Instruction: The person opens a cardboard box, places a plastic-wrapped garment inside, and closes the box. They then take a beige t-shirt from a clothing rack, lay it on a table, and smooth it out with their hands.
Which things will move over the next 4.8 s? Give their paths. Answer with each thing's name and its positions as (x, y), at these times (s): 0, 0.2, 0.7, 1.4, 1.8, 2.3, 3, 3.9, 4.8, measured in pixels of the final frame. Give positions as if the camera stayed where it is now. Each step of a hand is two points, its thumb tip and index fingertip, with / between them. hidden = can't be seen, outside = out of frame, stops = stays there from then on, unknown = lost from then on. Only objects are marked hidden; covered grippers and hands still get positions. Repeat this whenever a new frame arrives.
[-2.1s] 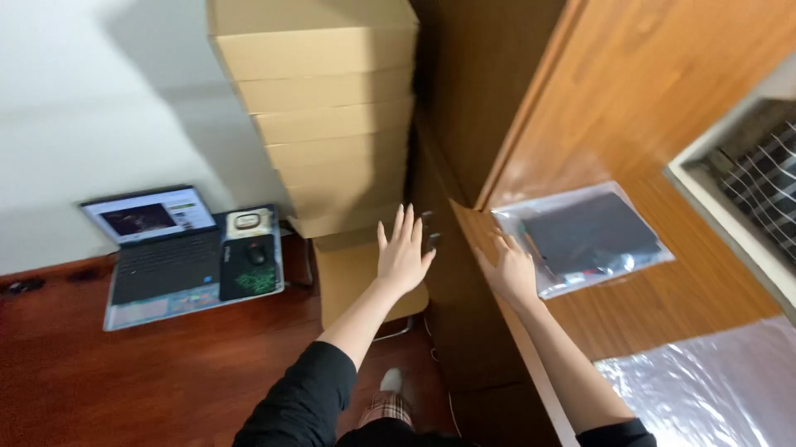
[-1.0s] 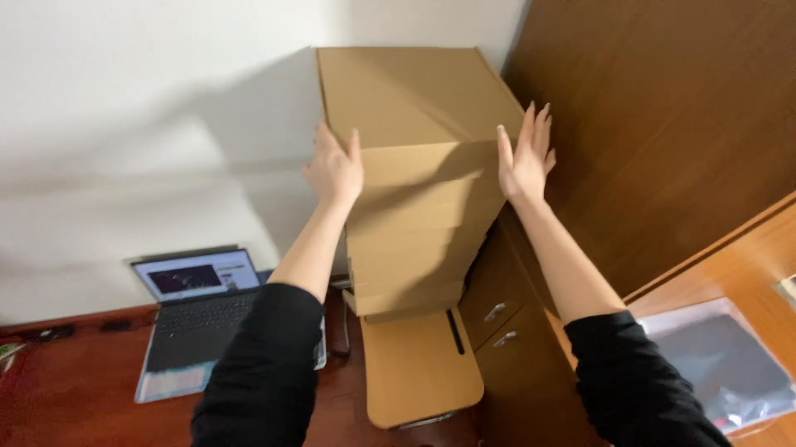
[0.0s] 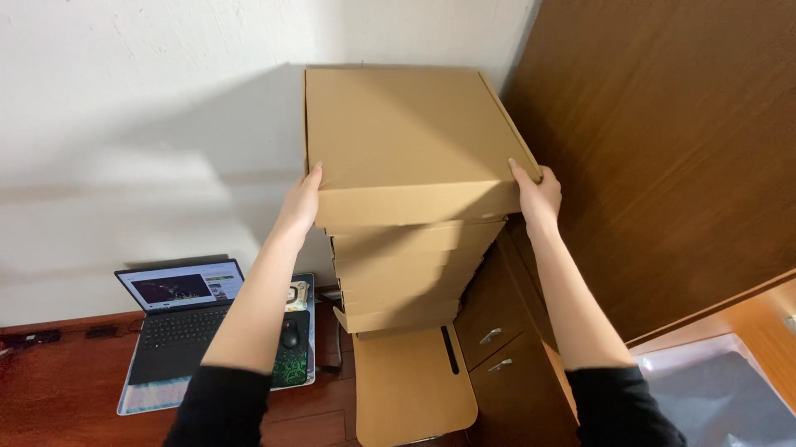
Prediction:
brown cardboard mailer box: (410, 139) (409, 163) (399, 186) (395, 255) (432, 351) outside outside outside outside
left hand: (322, 160)/(308, 178) (312, 190)/(296, 204) (301, 234)/(285, 237) (260, 344)/(265, 317) (260, 433)/(288, 394) outside outside outside outside
right hand: (511, 160)/(527, 170) (518, 186)/(531, 190) (533, 214)/(528, 220) (552, 315)/(526, 310) outside outside outside outside outside

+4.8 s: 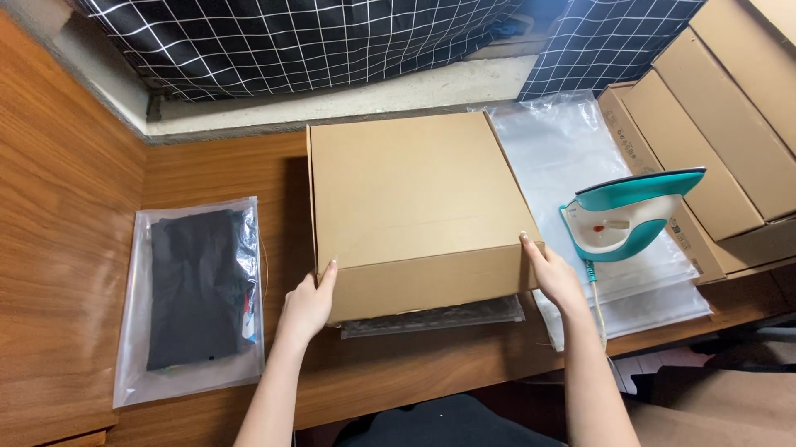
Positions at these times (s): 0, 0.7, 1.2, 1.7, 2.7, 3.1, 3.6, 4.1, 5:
brown cardboard mailer box: (417, 211) (430, 203) (426, 193) (416, 175) (397, 138) (391, 136) (364, 104) stops
left hand: (338, 263)/(315, 279) (340, 253)/(288, 177) (318, 186)/(256, 142) (294, 175)/(289, 175) (271, 23)/(263, 50) (278, 27)/(270, 52) (217, 156)/(209, 163) (161, 366)/(121, 391) (166, 377)/(176, 382)
right hand: (521, 237)/(532, 249) (557, 231)/(603, 144) (594, 147)/(587, 112) (549, 148)/(605, 102) (529, 29)/(531, 51) (506, 25)/(512, 34) (444, 51)/(448, 16) (223, 217)/(217, 194) (196, 225)/(218, 215)

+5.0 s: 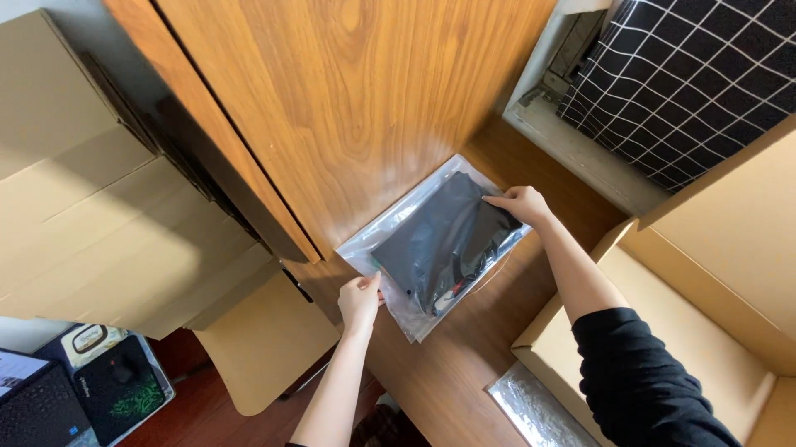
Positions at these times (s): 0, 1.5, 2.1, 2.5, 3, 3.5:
dark garment in clear plastic bag: (440, 243) (707, 365) (695, 386) (678, 376) (684, 375) (724, 383)
left hand: (381, 276)/(377, 282) (577, 265)/(571, 274) (618, 285)/(612, 290) (618, 288)/(616, 283) (651, 355)/(660, 315) (749, 213)/(769, 159)
right hand: (486, 202)/(501, 207) outside outside outside (701, 388)/(735, 386) outside

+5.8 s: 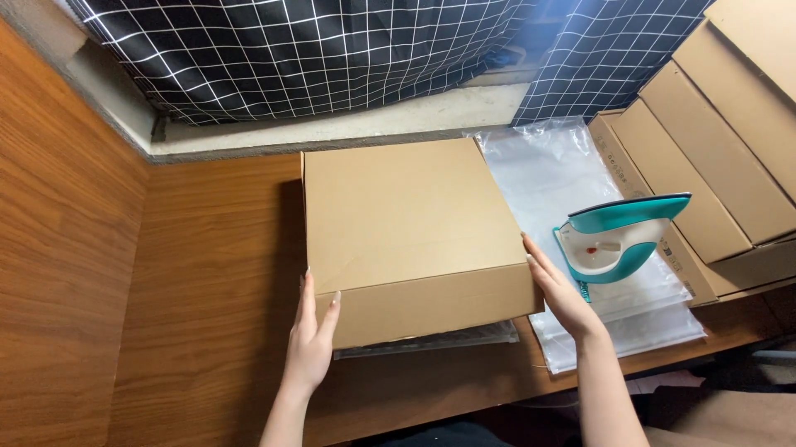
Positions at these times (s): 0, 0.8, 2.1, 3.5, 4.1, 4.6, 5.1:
brown cardboard mailer box: (410, 233) (411, 234) (421, 223) (408, 226) (410, 233) (409, 235) (422, 211)
left hand: (335, 301)/(307, 272) (328, 309)/(302, 293) (301, 245)/(275, 220) (302, 344)/(306, 349) (332, 367)/(309, 339) (356, 313)/(305, 272) (278, 233)/(299, 202)
right hand: (531, 254)/(525, 234) (519, 260)/(531, 243) (555, 216)/(568, 187) (558, 288)/(542, 281) (532, 322)/(529, 273) (499, 263)/(515, 243) (604, 191)/(552, 173)

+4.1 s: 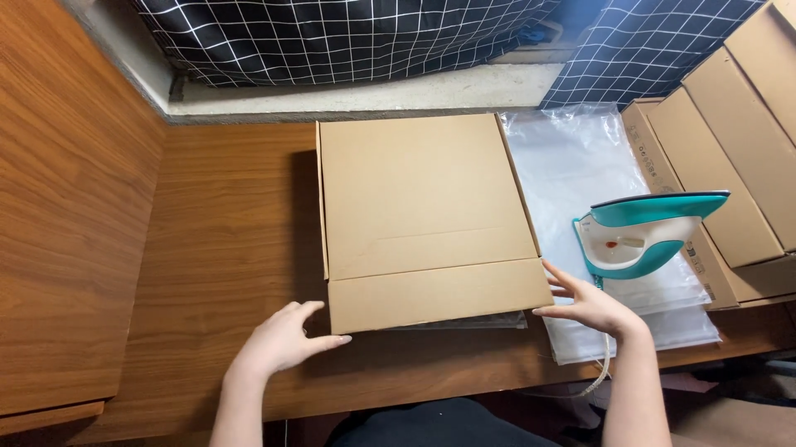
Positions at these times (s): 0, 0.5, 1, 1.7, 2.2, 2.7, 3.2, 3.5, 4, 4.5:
brown cardboard mailer box: (425, 211) (423, 213) (442, 186) (429, 150) (419, 149) (416, 146) (409, 137) (410, 135) (416, 142) (414, 141)
left hand: (338, 338)/(316, 309) (364, 287)/(316, 243) (291, 198)/(314, 169) (300, 133)/(268, 123) (256, 112)/(247, 171) (266, 111)/(261, 116) (215, 51)/(225, 58) (207, 31)/(215, 44) (214, 24)/(223, 55) (232, 62)/(251, 63)
right hand: (543, 310)/(544, 261) (513, 248)/(532, 229) (639, 180)/(582, 157) (620, 89)/(606, 58) (591, 84)/(574, 106) (582, 81)/(566, 106) (644, 38)/(569, 30) (650, 27)/(573, 15) (661, 17)/(621, 41) (600, 29)/(578, 41)

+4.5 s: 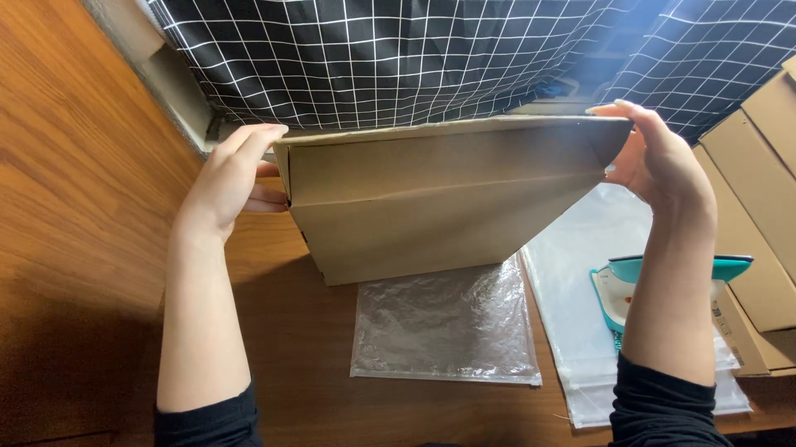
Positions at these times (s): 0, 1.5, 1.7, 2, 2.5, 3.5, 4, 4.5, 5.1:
brown cardboard mailer box: (435, 201) (455, 243) (463, 291) (461, 309) (446, 283) (406, 273) (406, 273) (407, 271) (401, 278)
left hand: (276, 130)/(291, 126) (271, 249)/(317, 241) (280, 266)/(333, 264) (291, 297)/(305, 284) (282, 288)/(294, 259) (351, 290)/(320, 257) (378, 286)/(367, 249) (323, 300)/(278, 282) (307, 312)/(295, 298)
right hand: (617, 106)/(595, 114) (630, 239)/(568, 234) (647, 233)/(585, 231) (620, 251)/(575, 256) (609, 260)/(578, 235) (472, 273)/(495, 239) (427, 265)/(438, 235) (483, 286)/(523, 260) (509, 296)/(514, 279)

